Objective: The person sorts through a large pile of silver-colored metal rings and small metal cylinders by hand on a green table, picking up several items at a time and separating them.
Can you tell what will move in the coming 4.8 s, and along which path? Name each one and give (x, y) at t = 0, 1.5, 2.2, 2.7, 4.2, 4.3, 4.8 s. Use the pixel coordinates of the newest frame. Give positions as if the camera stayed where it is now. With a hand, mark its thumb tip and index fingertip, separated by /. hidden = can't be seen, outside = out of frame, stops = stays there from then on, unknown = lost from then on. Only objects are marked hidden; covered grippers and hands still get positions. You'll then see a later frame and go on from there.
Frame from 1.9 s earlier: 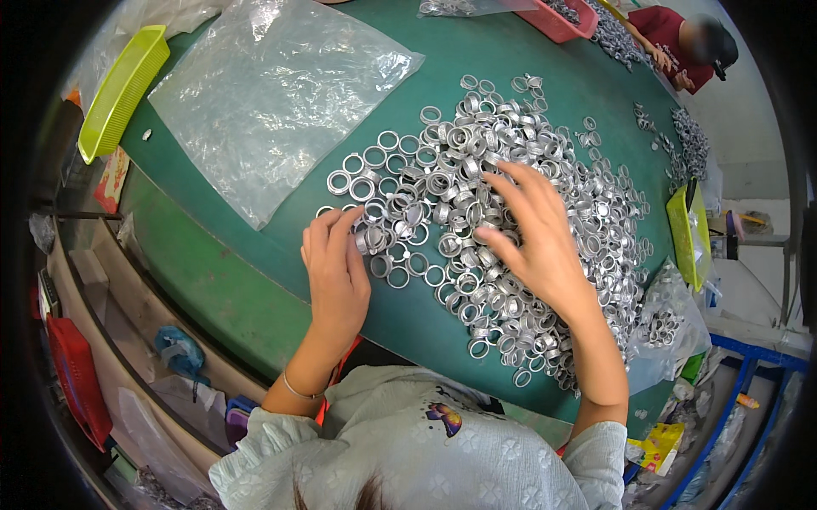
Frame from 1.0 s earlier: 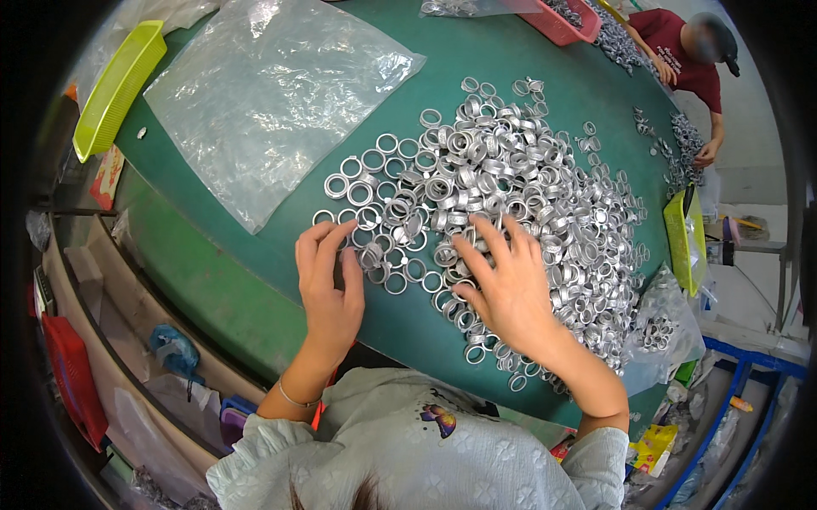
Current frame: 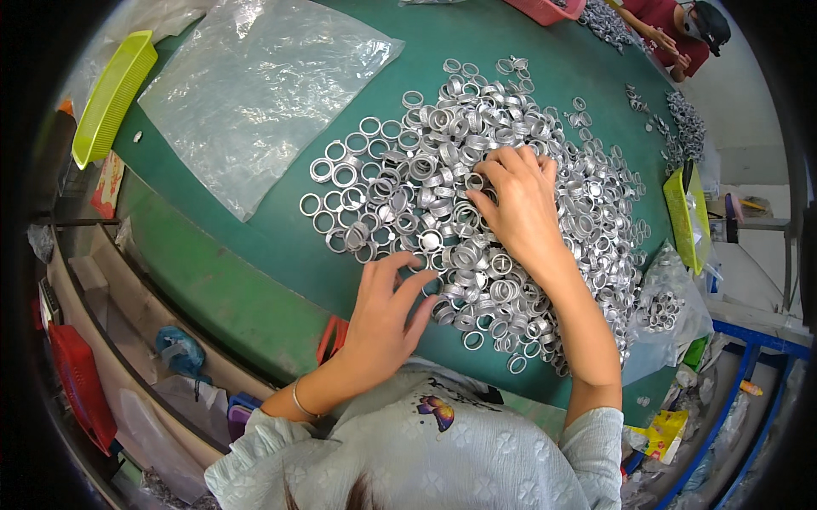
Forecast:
bunch of silver metal rings: hidden (420, 349) (422, 360) (426, 354) (449, 282) (450, 280) (414, 236)
silver metal ring: hidden hidden (548, 270) (485, 327) hidden hidden hidden
left hand: (428, 303)/(434, 277) (440, 316)/(462, 322) (454, 368)/(469, 365) (458, 356)/(470, 330) (453, 286)/(469, 259) (455, 286)/(471, 259) (423, 233)/(433, 199)
right hand: (476, 196)/(483, 176) (489, 302)/(498, 289) (550, 287)/(556, 274) (493, 334)/(499, 328) (523, 299)/(542, 268) (523, 274)/(544, 232) (510, 267)/(518, 252)

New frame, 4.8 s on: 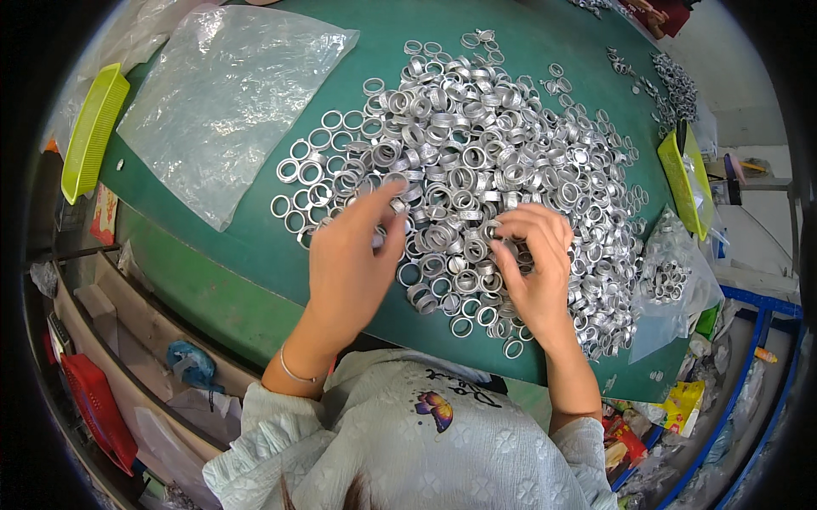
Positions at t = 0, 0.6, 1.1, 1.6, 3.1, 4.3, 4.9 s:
bunch of silver metal rings: (387, 223) (441, 301) (426, 303) (435, 315) (446, 300) (428, 270) (427, 270)
silver metal ring: hidden (505, 200) (497, 231) hidden hidden hidden hidden
left hand: (397, 219)/(402, 183) (439, 260)/(489, 285) (425, 253)/(471, 281) (442, 289)/(468, 294) (460, 271)/(467, 225) (415, 231)/(448, 214) (417, 229)/(452, 223)
right hand: (497, 247)/(502, 230) (508, 216)/(514, 193) (491, 252)/(508, 238) (466, 230)/(475, 178) (515, 224)/(528, 212) (452, 202)/(454, 183) (454, 219)/(456, 210)

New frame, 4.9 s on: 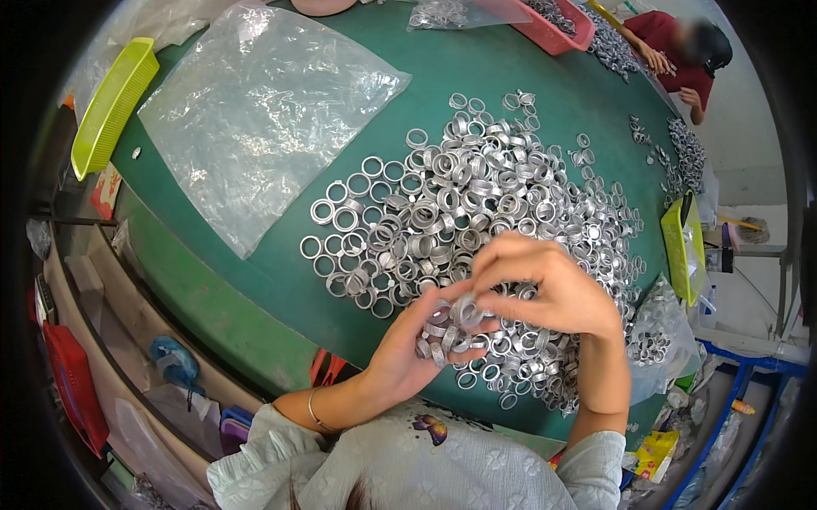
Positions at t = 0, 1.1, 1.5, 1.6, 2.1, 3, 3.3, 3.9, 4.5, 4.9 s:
bunch of silver metal rings: (449, 331) (454, 338) (458, 347) (458, 346) (459, 336) (466, 334) (469, 336) (498, 336) (491, 327) (469, 300)
left hand: (446, 293)/(478, 291) (456, 302)/(481, 291) (473, 325)/(491, 316) (473, 325)/(492, 316) (466, 308)/(491, 285) (475, 314)/(493, 300) (482, 322)/(496, 305) (513, 359)/(523, 355) (502, 353)/(518, 350) (485, 250)/(519, 274)
right hand: (486, 293)/(488, 284) (484, 242)/(484, 219) (491, 235)/(490, 223) (509, 220)/(511, 212) (505, 231)/(494, 199) (498, 198)/(505, 190) (462, 185)/(468, 172) (468, 168)/(457, 145) (491, 169)/(488, 154) (507, 229)/(512, 222)

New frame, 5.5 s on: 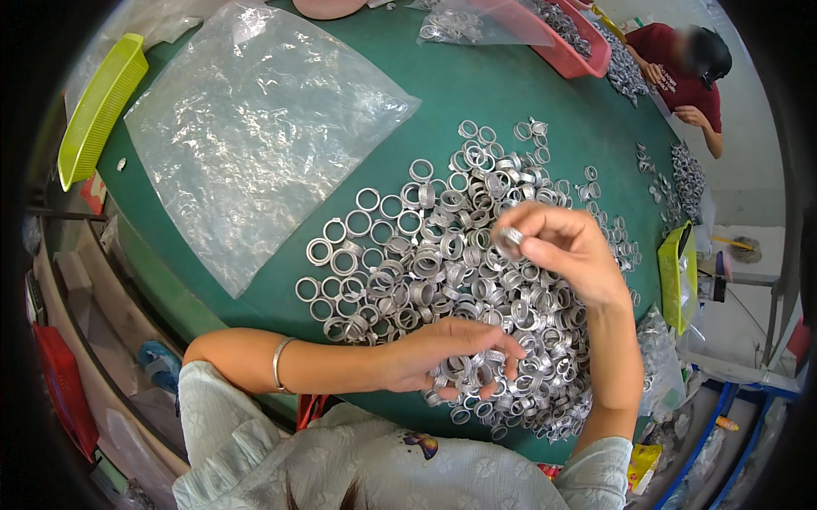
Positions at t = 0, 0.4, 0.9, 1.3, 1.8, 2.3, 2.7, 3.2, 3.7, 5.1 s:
bunch of silver metal rings: (470, 374) (470, 379) (471, 383) (472, 383) (472, 383) (469, 375) (462, 346) (470, 358) stops
silver metal ring: (508, 242) (501, 287) hidden hidden hidden hidden hidden hidden hidden hidden
left hand: (498, 329)/(522, 357) (500, 337)/(523, 364) (496, 344)/(520, 374) (494, 342)/(518, 376) (493, 340)/(516, 374) (494, 337)/(506, 367) (473, 299)/(507, 317) (480, 328)/(517, 324) (482, 338)/(517, 337) (480, 333)/(515, 332)
right hand: (517, 246)/(508, 241) (515, 297)/(505, 286) (474, 285)/(478, 260) (476, 289)/(481, 260) (487, 308)/(483, 297) (552, 226)/(554, 217) (515, 338)/(519, 327) (523, 266)/(523, 247) (541, 242)/(541, 237) (553, 172)/(554, 168)

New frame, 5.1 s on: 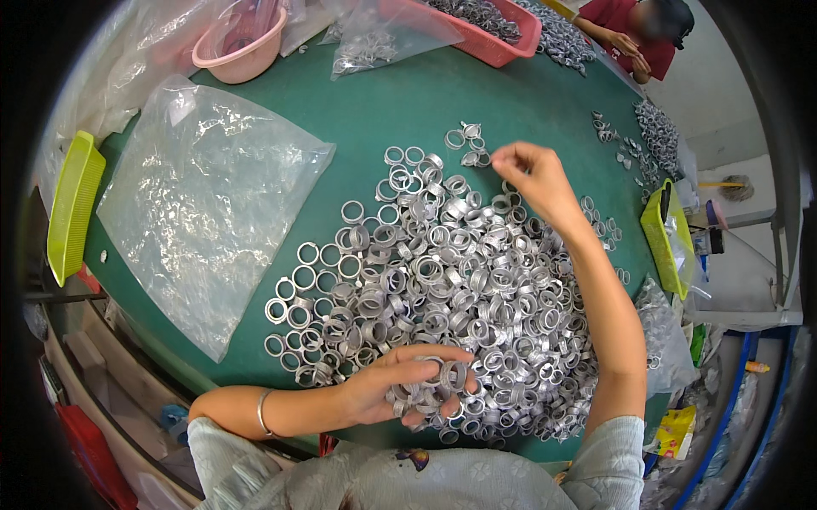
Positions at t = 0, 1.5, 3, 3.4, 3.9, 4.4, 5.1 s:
bunch of silver metal rings: (430, 389) (426, 389) (647, 341) hidden hidden hidden hidden
left hand: (430, 363)/(471, 354) (423, 367)/(465, 357) (670, 335)/(654, 310) (614, 350)/(620, 343) (486, 138)/(502, 105) (526, 146)/(536, 146) (545, 258)/(554, 230)
right hand: (492, 173)/(494, 168) (480, 216)/(473, 198) (575, 409)/(583, 401) (572, 415)/(577, 411) (587, 400)/(610, 389) (588, 402)/(601, 394) (613, 351)/(641, 317)

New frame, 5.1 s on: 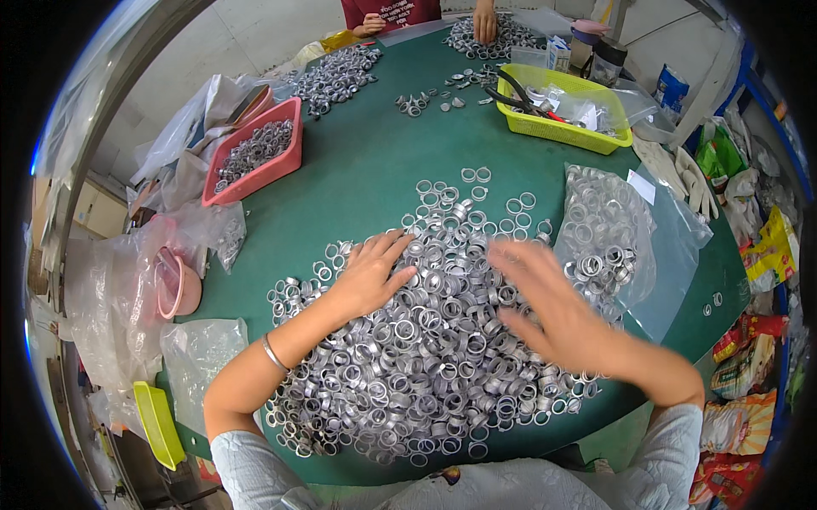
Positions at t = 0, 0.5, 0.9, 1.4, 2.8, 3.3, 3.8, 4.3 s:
left hand: (409, 272)/(407, 240) (431, 193)/(421, 170) (447, 216)/(436, 186) (443, 225)/(437, 196) (444, 245)/(439, 223) (446, 259)/(448, 252) (445, 310)/(458, 299) (461, 257)/(471, 232)
right hand: (505, 308)/(495, 254) (461, 187)/(472, 174) (455, 192)/(470, 186) (462, 218)/(470, 203) (508, 318)/(492, 308) (530, 328)/(516, 323) (552, 316)/(540, 306) (552, 329)/(537, 309)

